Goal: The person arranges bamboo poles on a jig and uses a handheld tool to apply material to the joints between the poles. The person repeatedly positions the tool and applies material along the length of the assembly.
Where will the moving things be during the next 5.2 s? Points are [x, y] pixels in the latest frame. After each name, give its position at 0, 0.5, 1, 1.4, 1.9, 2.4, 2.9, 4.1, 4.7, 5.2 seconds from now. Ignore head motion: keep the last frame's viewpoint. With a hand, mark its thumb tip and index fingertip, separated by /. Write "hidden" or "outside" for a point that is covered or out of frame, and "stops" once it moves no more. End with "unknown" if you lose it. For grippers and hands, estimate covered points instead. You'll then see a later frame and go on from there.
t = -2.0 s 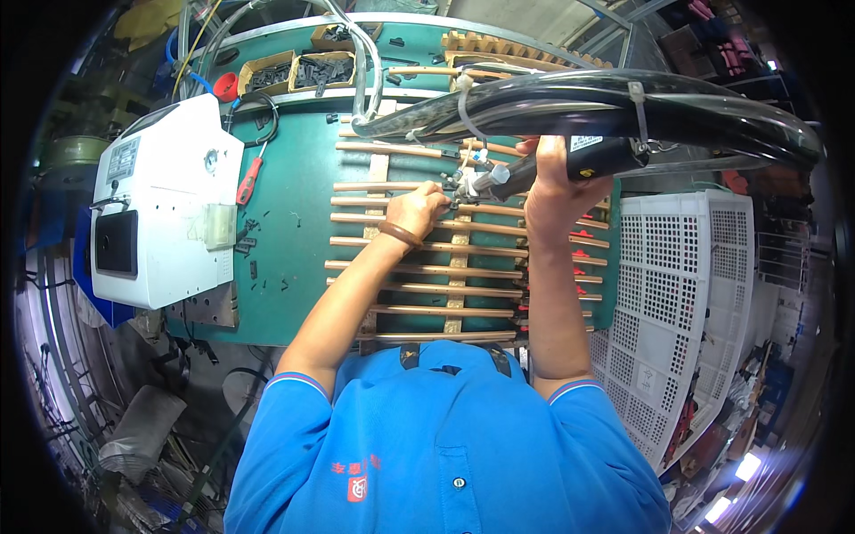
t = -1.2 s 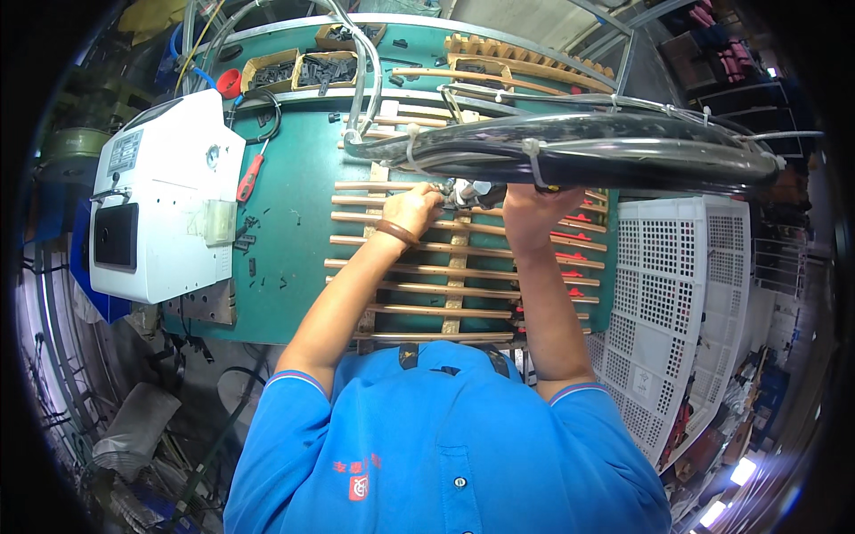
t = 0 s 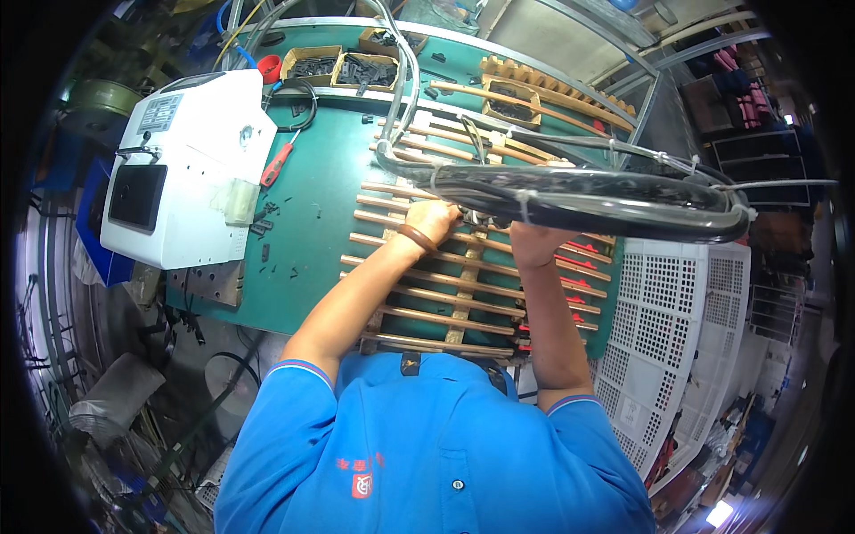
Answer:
black electric screwdriver: [502, 219] [638, 187] [622, 207] [620, 221] [603, 224] [595, 217] [573, 216] [536, 234] [641, 215] [609, 237]
left hand: [456, 215]/[455, 211] [455, 205]/[449, 191] [435, 248]/[445, 231] [440, 242]/[450, 244] [450, 237]/[452, 232] [462, 238]/[461, 230] [459, 240]/[459, 233] [454, 238]/[454, 234] [438, 255]/[441, 233] [448, 272]/[451, 255]
right hand: [508, 190]/[552, 176] [666, 143]/[676, 128] [647, 167]/[660, 156] [643, 184]/[654, 167] [614, 189]/[636, 173] [607, 181]/[629, 166] [578, 186]/[595, 173] [525, 201]/[557, 198] [665, 175]/[676, 163] [626, 201]/[640, 188]

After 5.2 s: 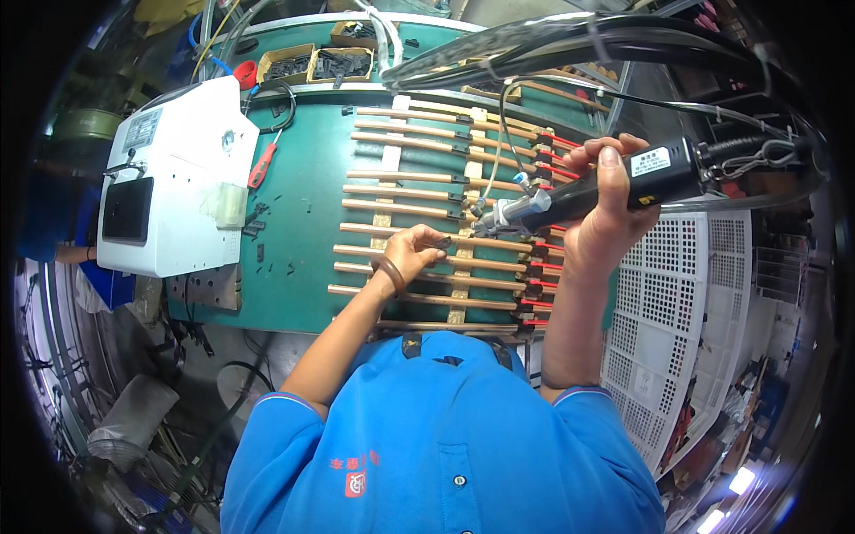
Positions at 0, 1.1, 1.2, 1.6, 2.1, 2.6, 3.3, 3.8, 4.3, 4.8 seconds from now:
black electric screwdriver: [594, 191] [546, 212] [546, 211] [541, 214] [504, 232] [564, 205] [598, 204] [606, 217] stops
handful of small black plastic clips: [254, 227] [254, 227] [254, 227] [254, 227] [254, 227] [254, 225] [254, 223] [270, 232] [286, 242] [303, 231]
left hand: [441, 253]/[443, 236] [448, 244]/[451, 235] [448, 244]/[451, 235] [449, 244]/[451, 234] [449, 242]/[449, 236] [446, 244]/[452, 226] [275, 224]/[253, 215] [290, 240]/[275, 235] [305, 246]/[287, 232] [294, 223]/[313, 213]
right hand: [606, 152]/[620, 138] [550, 181]/[564, 168] [549, 182]/[561, 170] [539, 186]/[558, 170] [516, 213]/[540, 202] [566, 170]/[581, 145] [626, 165]/[639, 149] [629, 176]/[646, 162] [622, 176]/[636, 157] [620, 184]/[638, 167]

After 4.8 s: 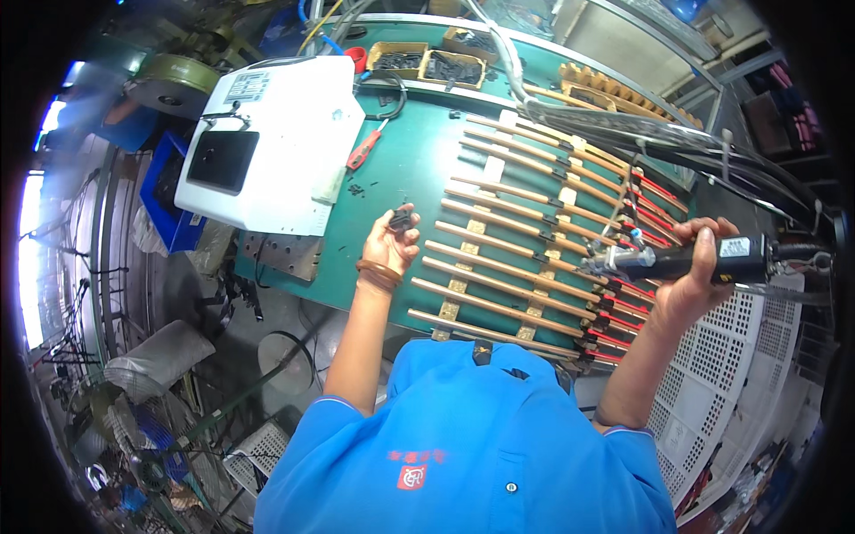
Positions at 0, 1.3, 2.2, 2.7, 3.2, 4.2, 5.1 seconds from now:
black electric screwdriver: [681, 262] [671, 290] [642, 278] [628, 280] [613, 290] [573, 303] [610, 278]
handful of small black plastic clips: [401, 220] [529, 291] hidden hidden hidden hidden hidden
left hand: [388, 211]/[408, 206] [518, 286]/[513, 272] [523, 279]/[523, 272] [520, 278]/[519, 274] [516, 278]/[518, 270] [524, 273]/[523, 266] [517, 273]/[518, 264]
right hand: [703, 233]/[719, 219] [677, 262]/[698, 247] [645, 252]/[669, 240] [619, 252]/[651, 240] [593, 264]/[641, 259] [585, 314]/[598, 266] [605, 248]/[627, 240]

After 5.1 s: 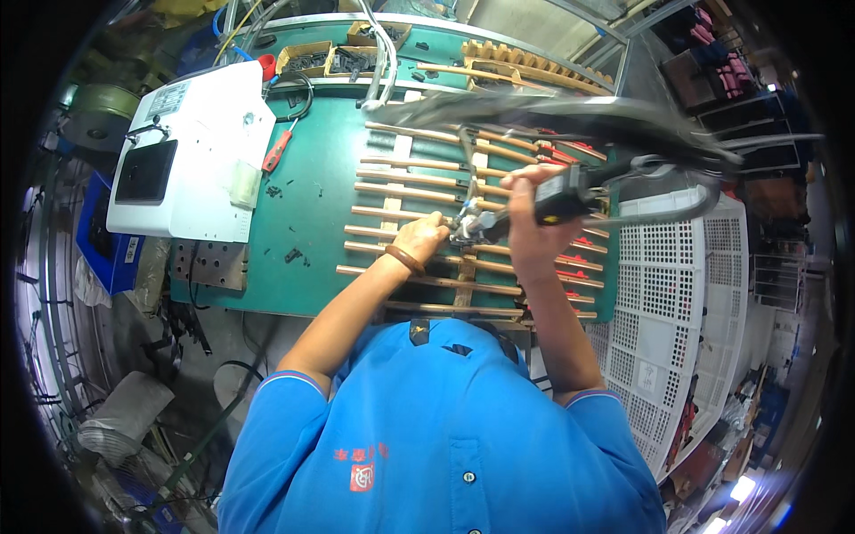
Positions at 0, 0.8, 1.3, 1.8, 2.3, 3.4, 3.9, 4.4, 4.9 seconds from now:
black electric screwdriver: [528, 211] [590, 226] [587, 224] [569, 230] [556, 240] [528, 255] [526, 234] [524, 241] [617, 233]
left hand: [443, 244]/[442, 236] [434, 260]/[437, 253] [431, 260]/[436, 252] [443, 264]/[444, 254] [447, 264]/[450, 258] [447, 260]/[438, 256] [448, 263]/[441, 258] [451, 262]/[442, 255] [434, 268]/[443, 255]
right hand: [516, 183]/[537, 171] [592, 196]/[612, 175] [589, 190]/[609, 171] [569, 202]/[592, 181] [550, 211]/[577, 193] [508, 233]/[521, 218] [503, 208]/[511, 206] [505, 217]/[529, 200] [626, 196]/[648, 179]

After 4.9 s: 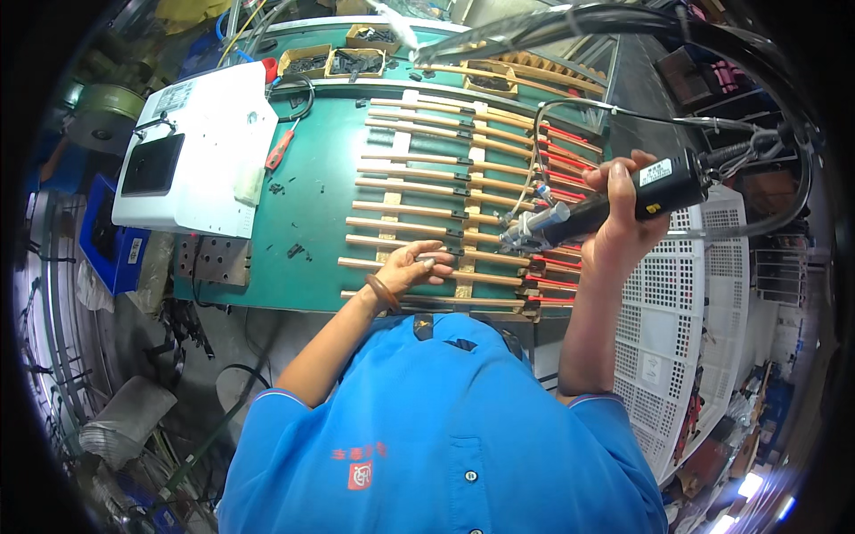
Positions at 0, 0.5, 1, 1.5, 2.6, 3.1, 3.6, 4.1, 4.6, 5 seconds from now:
black electric screwdriver: [609, 206] [589, 223] [578, 229] [575, 230] [550, 244] [534, 245] [524, 255] [519, 269] [510, 263] [504, 248]
left hand: [433, 258]/[442, 246] [434, 268]/[441, 256] [440, 285]/[447, 273] [435, 318]/[451, 313] [442, 278]/[445, 269] [442, 280]/[447, 270] [441, 280]/[443, 270] [436, 279]/[435, 270] [440, 276]/[436, 268] [436, 277]/[440, 265]
right hand: [615, 168]/[636, 152] [587, 192]/[608, 171] [576, 197]/[597, 178] [571, 200]/[594, 183] [545, 219]/[570, 198] [521, 223]/[549, 205] [507, 236]/[530, 219] [495, 246]/[516, 227] [490, 244]/[505, 230] [481, 228]/[504, 210]

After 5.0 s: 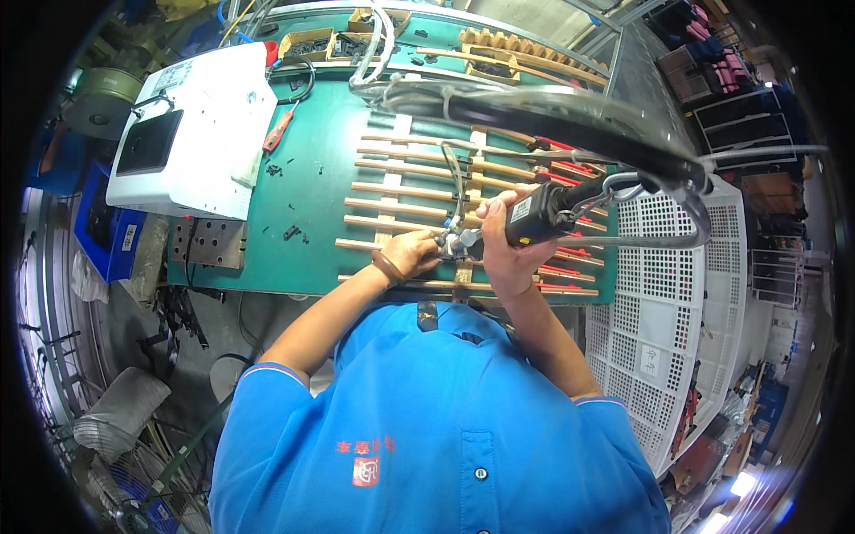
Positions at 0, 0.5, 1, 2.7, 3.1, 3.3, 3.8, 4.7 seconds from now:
black electric screwdriver: [510, 226] [565, 199] [609, 182] [591, 226] [575, 247] [566, 256] [541, 264] [536, 271]
left hand: [435, 261]/[440, 249] [436, 260]/[438, 250] [440, 263]/[438, 253] [433, 286]/[435, 273] [435, 291]/[435, 281] [438, 288]/[437, 278] stops
right hand: [487, 204]/[511, 187] [566, 167]/[588, 149] [626, 145]/[640, 130] [591, 197]/[615, 170] [570, 222]/[589, 194] [562, 230]/[586, 204] [524, 239]/[554, 216] [524, 244]/[554, 224]

